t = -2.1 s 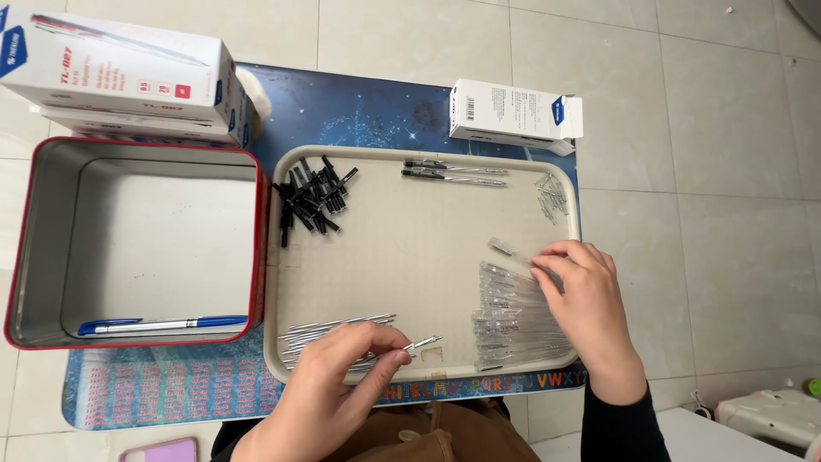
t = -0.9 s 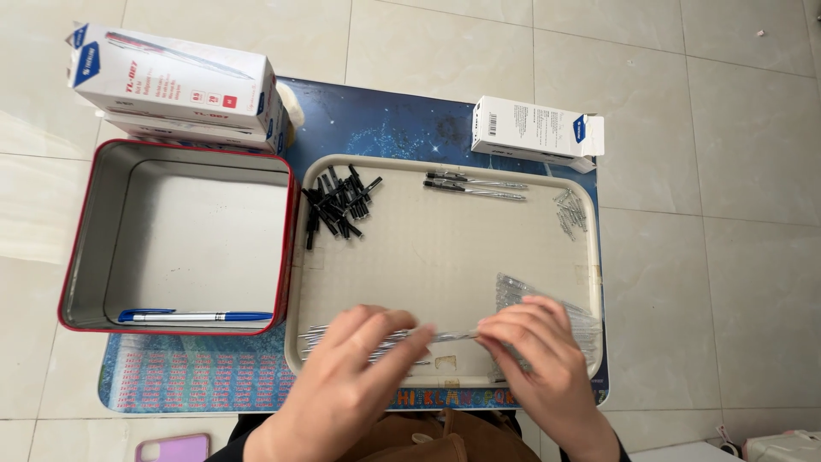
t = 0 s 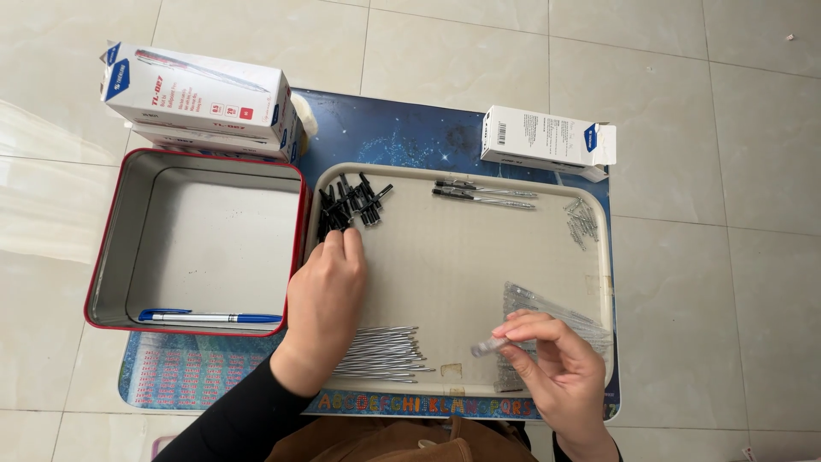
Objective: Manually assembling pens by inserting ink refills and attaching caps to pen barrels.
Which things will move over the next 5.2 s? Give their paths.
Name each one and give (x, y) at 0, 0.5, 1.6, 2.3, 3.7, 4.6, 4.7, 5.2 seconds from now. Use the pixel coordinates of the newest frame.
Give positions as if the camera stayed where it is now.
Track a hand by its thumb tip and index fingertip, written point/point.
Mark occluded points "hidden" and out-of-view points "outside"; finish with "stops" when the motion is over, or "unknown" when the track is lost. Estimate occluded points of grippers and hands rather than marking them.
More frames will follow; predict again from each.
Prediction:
clear pen barrel: (503, 341) (480, 326) (467, 351) (465, 395) (481, 219) stops
black pen cap: hidden (393, 311) (428, 344) (428, 392) (447, 210) stops
clear pen barrel: hidden hidden hidden hidden hidden (561, 312) (560, 311) (530, 329)
thin ink refill: hidden hidden hidden hidden hidden (378, 327) (378, 322) (390, 352)
left hand: (326, 258)/(347, 266) (355, 322)/(354, 329) (408, 345)/(400, 352) (398, 423)/(413, 409) (354, 346)/(354, 335) (359, 333)/(352, 333) (356, 328)/(350, 334) (360, 362)/(367, 352)
right hand: (504, 348)/(508, 342) (483, 340)/(483, 322) (473, 360)/(463, 350) (476, 424)/(454, 408) (435, 313)/(432, 299) (588, 332)/(580, 315) (566, 316)/(562, 309) (530, 336)/(525, 326)

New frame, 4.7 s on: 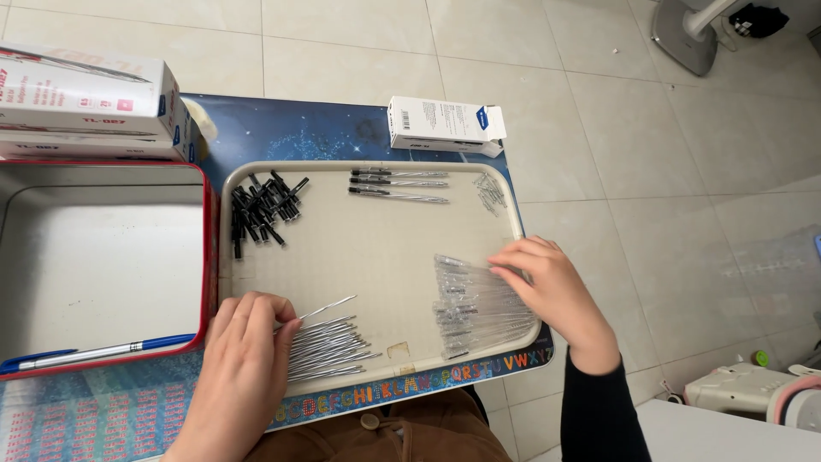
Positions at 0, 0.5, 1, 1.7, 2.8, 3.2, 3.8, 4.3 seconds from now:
clear pen barrel: (488, 268) (463, 280) (448, 310) (459, 325) (419, 324) (417, 328) (415, 330) (404, 348)
thin ink refill: (316, 312) (329, 321) (346, 341) hidden hidden hidden hidden hidden
black pen cap: hidden hidden hidden hidden (335, 301) (335, 345) (333, 348) (360, 351)
left hand: (292, 322)/(286, 331) (299, 338)/(304, 328) (306, 350)/(325, 349) (275, 278)/(317, 238) (314, 323)/(324, 315) (310, 356)/(324, 347) (311, 358)/(321, 344) (335, 356)/(351, 333)
right hand: (494, 272)/(489, 267) (464, 288)/(458, 279) (452, 318)/(444, 309) (463, 334)/(453, 327) (432, 332)/(420, 319) (427, 335)/(413, 323) (428, 337)/(412, 327) (407, 352)/(393, 340)

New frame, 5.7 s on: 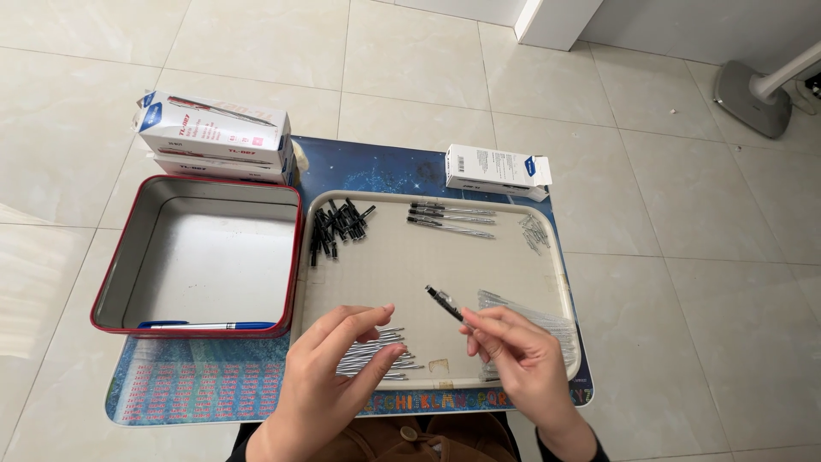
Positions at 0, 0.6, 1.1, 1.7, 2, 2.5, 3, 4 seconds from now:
clear pen barrel: (471, 323) (457, 219) stops
black pen cap: (443, 302) (429, 212) stops
thin ink refill: hidden hidden hidden hidden hidden (366, 324) (370, 317) (422, 344)
small metal spring: hidden hidden hidden hidden hidden hidden (539, 248) (486, 329)
left hand: (400, 349)/(391, 315) (373, 333)/(371, 319) (358, 333)/(356, 319) (346, 347)/(356, 338) (347, 338)/(352, 335) (355, 330)/(350, 333) (353, 320)/(347, 327) (395, 347)/(407, 344)
right hand: (477, 335)/(460, 312) (468, 215)/(460, 216) (472, 206)/(470, 197) (559, 287)/(557, 276) (534, 310)/(526, 301) (587, 311)/(573, 300) (536, 252)/(539, 247) (500, 338)/(491, 334)

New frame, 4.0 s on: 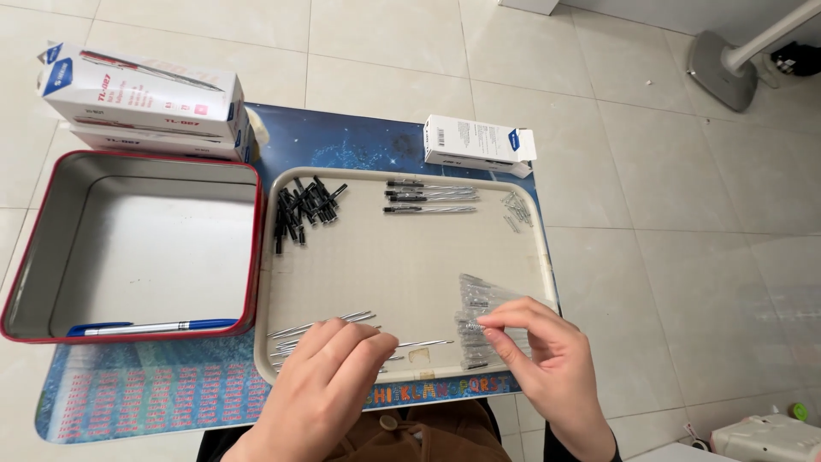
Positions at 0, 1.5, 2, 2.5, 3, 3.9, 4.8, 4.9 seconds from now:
clear pen barrel: hidden (513, 292) (498, 314) (483, 322) (461, 333) (457, 319) (446, 328) (446, 329)
thin ink refill: (404, 345) (408, 346) (399, 331) (395, 326) (425, 337) hidden hidden hidden
small metal spring: (473, 323) (438, 348) (430, 332) (427, 324) hidden hidden hidden hidden
left hand: (375, 349)/(388, 345) (381, 346)/(394, 343) (378, 330)/(386, 329) (351, 327)/(382, 323) (396, 347)/(409, 330) (300, 254)/(315, 257) (350, 334)/(368, 315) (352, 330)/(370, 316)
right hand: (488, 332)/(478, 329) (521, 299)/(512, 289) (507, 325)/(501, 314) (493, 329)/(484, 322) (466, 344)/(448, 323) (468, 336)/(449, 312) (449, 332)/(419, 312) (449, 334)/(419, 313)

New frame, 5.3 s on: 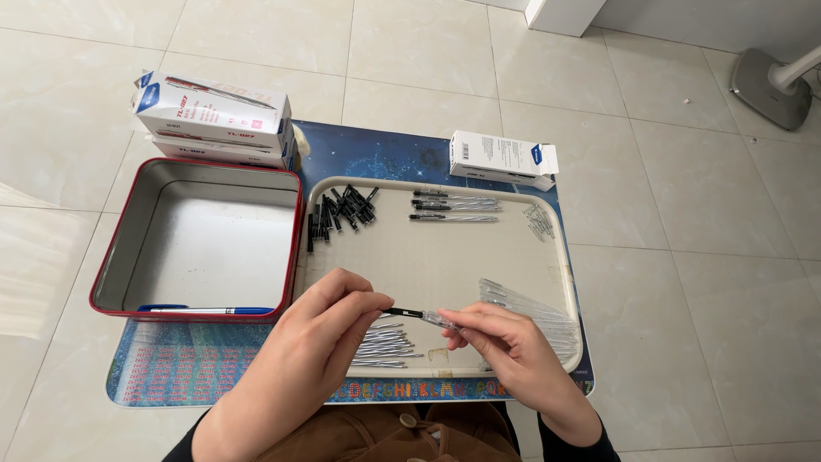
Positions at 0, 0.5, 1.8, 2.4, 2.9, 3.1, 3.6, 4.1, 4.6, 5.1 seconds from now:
clear pen barrel: (459, 327) (451, 333) (499, 302) (465, 206) (469, 212) (467, 217) (444, 300) (467, 251) (460, 205) (458, 212)
black pen cap: (403, 312) (419, 319) (478, 286) (438, 202) (441, 206) (435, 210) (411, 303) (431, 251) (429, 204) (430, 212)
left hand: (372, 312)/(388, 302) (382, 317)/(408, 307) (370, 336)/(377, 335) (363, 336)/(367, 329) (369, 330)/(369, 324) (366, 321)/(369, 311) (396, 308)/(401, 301) (386, 312)/(373, 267) (346, 296)/(344, 278) (359, 318)/(347, 318)
right hand: (465, 332)/(436, 313) (458, 332)/(428, 317) (500, 313)/(476, 292) (473, 210)/(465, 200) (462, 216)/(449, 202) (460, 223)/(447, 214) (451, 307)/(415, 283) (461, 265)/(451, 250) (450, 213)/(448, 201) (564, 222)/(560, 218)

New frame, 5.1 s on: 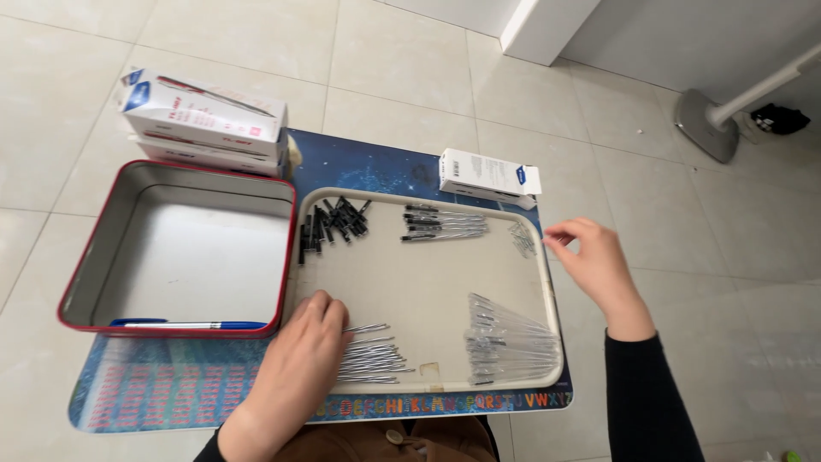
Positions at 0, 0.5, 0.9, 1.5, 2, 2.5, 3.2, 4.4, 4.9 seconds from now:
thin ink refill: hidden (356, 325) (356, 315) (356, 319) (357, 318) (416, 352) (442, 363) (400, 330) (404, 338)
small metal spring: hidden hidden hidden hidden (523, 236) (519, 309) (470, 345) (427, 322) (433, 331)
clear pen barrel: hidden hidden hidden hidden hidden hidden hidden (496, 313) (482, 331)
left hand: (349, 334)/(337, 334) (351, 325)/(339, 331) (352, 317)/(338, 324) (352, 321)/(338, 329) (351, 321)/(337, 331) (410, 370)/(421, 347) (425, 376)/(440, 366) (387, 341)/(394, 333) (392, 345)/(396, 341)
right hand: (547, 241)/(543, 237) (526, 258)/(524, 262) (528, 258)/(532, 261) (520, 254)/(515, 251) (535, 240)/(522, 239) (530, 306)/(525, 299) (480, 337)/(476, 332) (502, 320)/(496, 311) (495, 340)/(485, 331)

